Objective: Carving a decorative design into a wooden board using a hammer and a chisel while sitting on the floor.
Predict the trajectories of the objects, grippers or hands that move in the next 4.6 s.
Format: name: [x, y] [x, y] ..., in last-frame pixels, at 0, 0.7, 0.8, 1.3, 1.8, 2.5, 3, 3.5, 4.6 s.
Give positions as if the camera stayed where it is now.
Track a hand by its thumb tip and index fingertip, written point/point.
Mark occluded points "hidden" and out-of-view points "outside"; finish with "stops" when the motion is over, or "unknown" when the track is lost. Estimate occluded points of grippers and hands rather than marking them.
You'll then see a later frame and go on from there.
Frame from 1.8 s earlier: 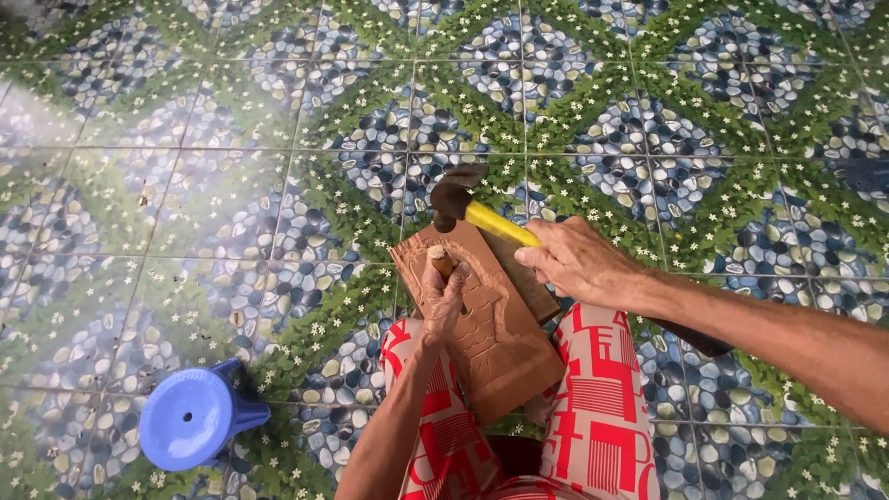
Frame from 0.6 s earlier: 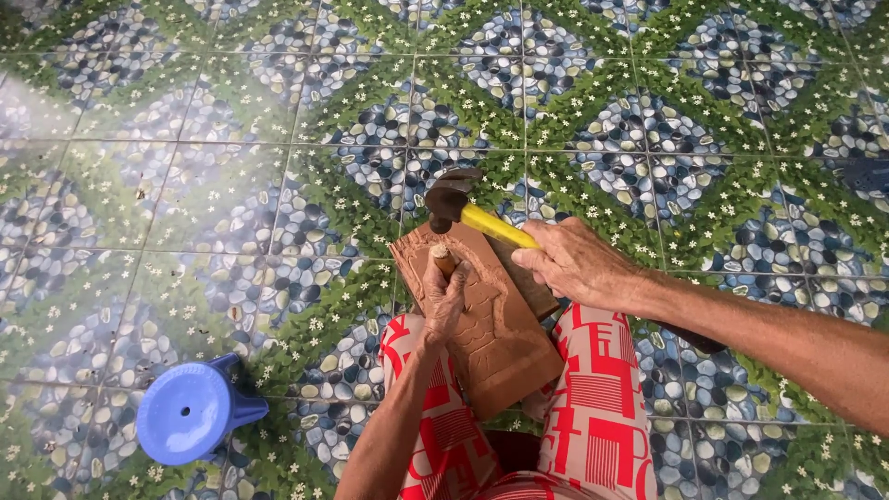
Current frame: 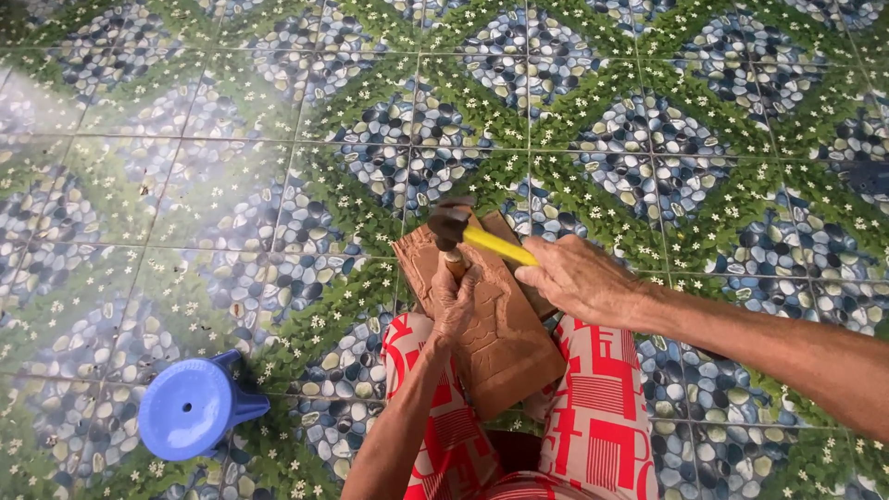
wooden-handled chisel: [458, 272] [443, 269] [438, 267] [442, 267] [448, 267] [452, 268] [442, 272] [444, 271] [452, 270]
left hand: [481, 265]/[470, 270] [462, 256]/[456, 263] [457, 255]/[449, 263] [458, 258]/[453, 266] [468, 258]/[462, 266] [474, 262]/[466, 272] [460, 262]/[455, 271] [463, 259]/[458, 266] [472, 264]/[465, 271]

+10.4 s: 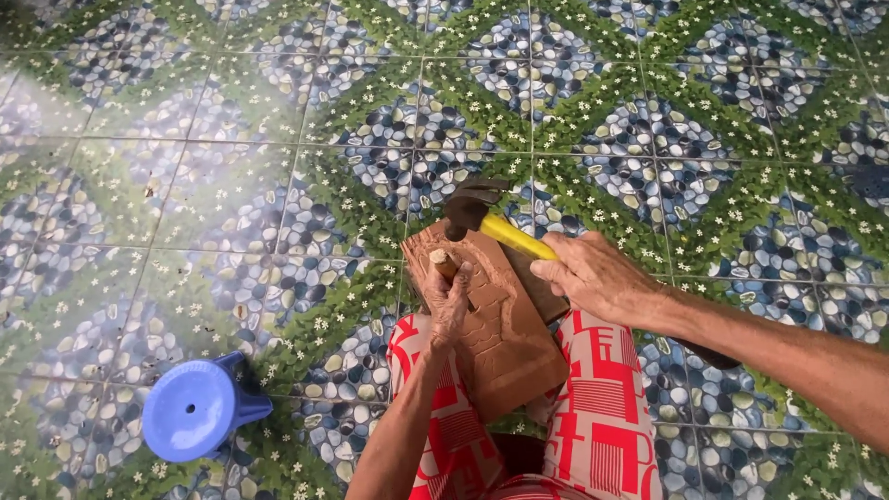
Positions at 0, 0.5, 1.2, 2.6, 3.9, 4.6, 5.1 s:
yellow-handled claw hammer: [526, 243] [527, 238] [522, 239] [518, 245] [519, 257] [511, 274] [560, 275]
wooden-handled chisel: [450, 275] [451, 275] [450, 276] [445, 274] [453, 279] [456, 276] [410, 277]
left hand: [470, 265]/[464, 273] [470, 263]/[465, 274] [467, 263]/[462, 274] [464, 265]/[457, 274] [471, 266]/[464, 281] [475, 267]/[471, 274] [423, 259]/[416, 268]
right hand: [540, 266]/[552, 280] [539, 263]/[552, 275] [533, 265]/[547, 276] [528, 272]/[538, 281] [525, 279]/[537, 286] [528, 293]/[537, 297] [554, 294]/[561, 333]

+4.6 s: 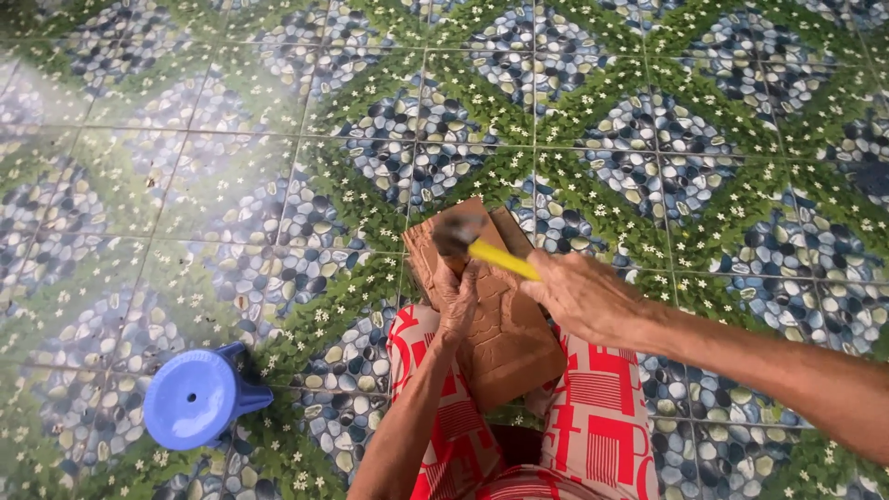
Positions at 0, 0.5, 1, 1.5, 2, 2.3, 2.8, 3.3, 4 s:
yellow-handled claw hammer: [513, 264] [561, 266] [557, 362] [564, 371] [563, 371] [562, 371] [564, 371] [563, 372] [486, 400]
wooden-handled chisel: [457, 267] [411, 267] [436, 291] [449, 321] [415, 285] [422, 298] [424, 305] [425, 311] [426, 326]
left hand: [476, 258]/[472, 265] [424, 249]/[418, 258] [448, 273]/[465, 271] [474, 334]/[474, 306] [416, 265]/[414, 274] [422, 279]/[421, 291] [414, 283]/[419, 305] [408, 291]/[412, 309] [402, 323]/[402, 338]
right hand: [529, 283]/[538, 288] [555, 284]/[561, 323] [549, 385]/[551, 384] [556, 387]/[557, 389] [555, 389]/[554, 389] [555, 388]/[556, 389] [556, 388]/[557, 390] [557, 389]/[557, 391] [494, 412]/[490, 380]

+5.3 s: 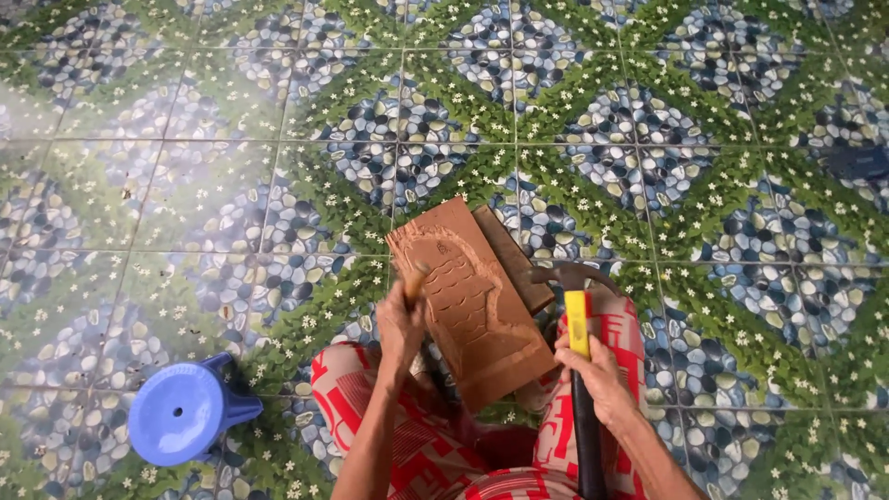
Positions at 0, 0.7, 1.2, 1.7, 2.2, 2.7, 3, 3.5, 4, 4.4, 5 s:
yellow-handled claw hammer: [579, 337] [565, 342] [649, 312] [705, 326] [698, 333] [640, 337] [584, 349] [565, 356] [618, 343] [655, 355] [629, 347]
wooden-handled chisel: [413, 289] [433, 341] [485, 257] [542, 235] [533, 250] [474, 295] [449, 315] [438, 312] [503, 288] [539, 289] [539, 286]
carved reddish wooden board: [469, 303] [468, 298] [581, 194] [657, 181] [631, 192] [536, 242] [498, 282] [486, 294] stops
left hand: [417, 297]/[413, 304] [447, 353]/[436, 360] [509, 273]/[501, 265] [571, 249]/[562, 232] [570, 258]/[562, 233] [493, 309]/[486, 302] [458, 327]/[447, 327] [435, 323]/[429, 326] [518, 285]/[523, 289] [562, 295]/[551, 289] [575, 292]/[548, 292]
right hand: [557, 352]/[557, 343] [542, 354]/[549, 347] [604, 312]/[625, 301] [656, 318]/[682, 313] [651, 329]/[675, 324] [597, 343]/[619, 334] [555, 361]/[568, 352] [541, 371]/[548, 359] [588, 347]/[600, 345] [632, 357]/[633, 360] [610, 353]/[610, 357]

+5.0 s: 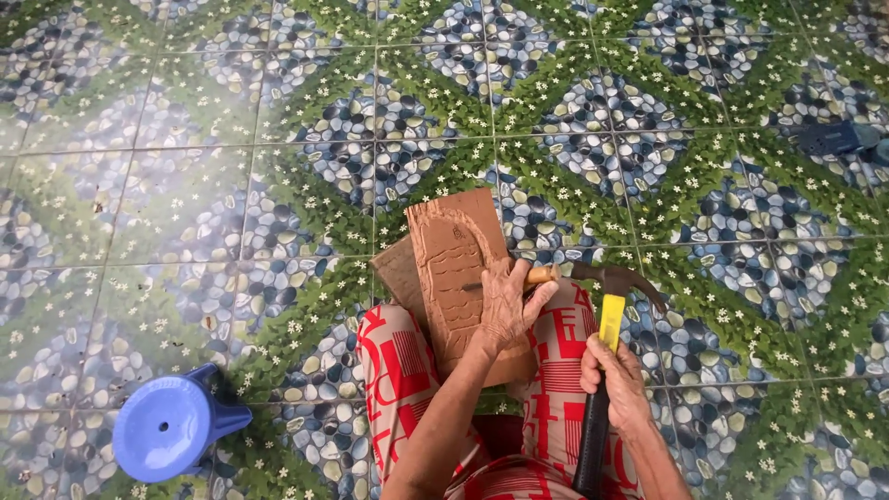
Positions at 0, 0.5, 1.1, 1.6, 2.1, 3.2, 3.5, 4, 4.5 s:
yellow-handled claw hammer: [608, 335] [609, 336] [605, 333] [611, 331] [608, 335] [657, 340] [651, 349] [634, 367] [614, 366]
wooden-handled chisel: [517, 279] [515, 283] [515, 289] [542, 294] [555, 305] [519, 293] [520, 292] [516, 288] [513, 287]
left hand: [552, 284]/[526, 285] [556, 291]/[529, 285] [556, 297]/[543, 282] [598, 299]/[570, 286] [610, 310]/[579, 317] [555, 283]/[541, 292] [549, 279]/[534, 292] [540, 274]/[533, 291] [533, 271]/[526, 293]
right hand: [591, 342]/[591, 346] [589, 342]/[589, 345] [587, 340]/[587, 342] [594, 338]/[594, 342] [596, 343]/[598, 347] [641, 345]/[630, 344] [636, 358]/[625, 352] [622, 373]/[612, 368] [602, 374]/[595, 368]

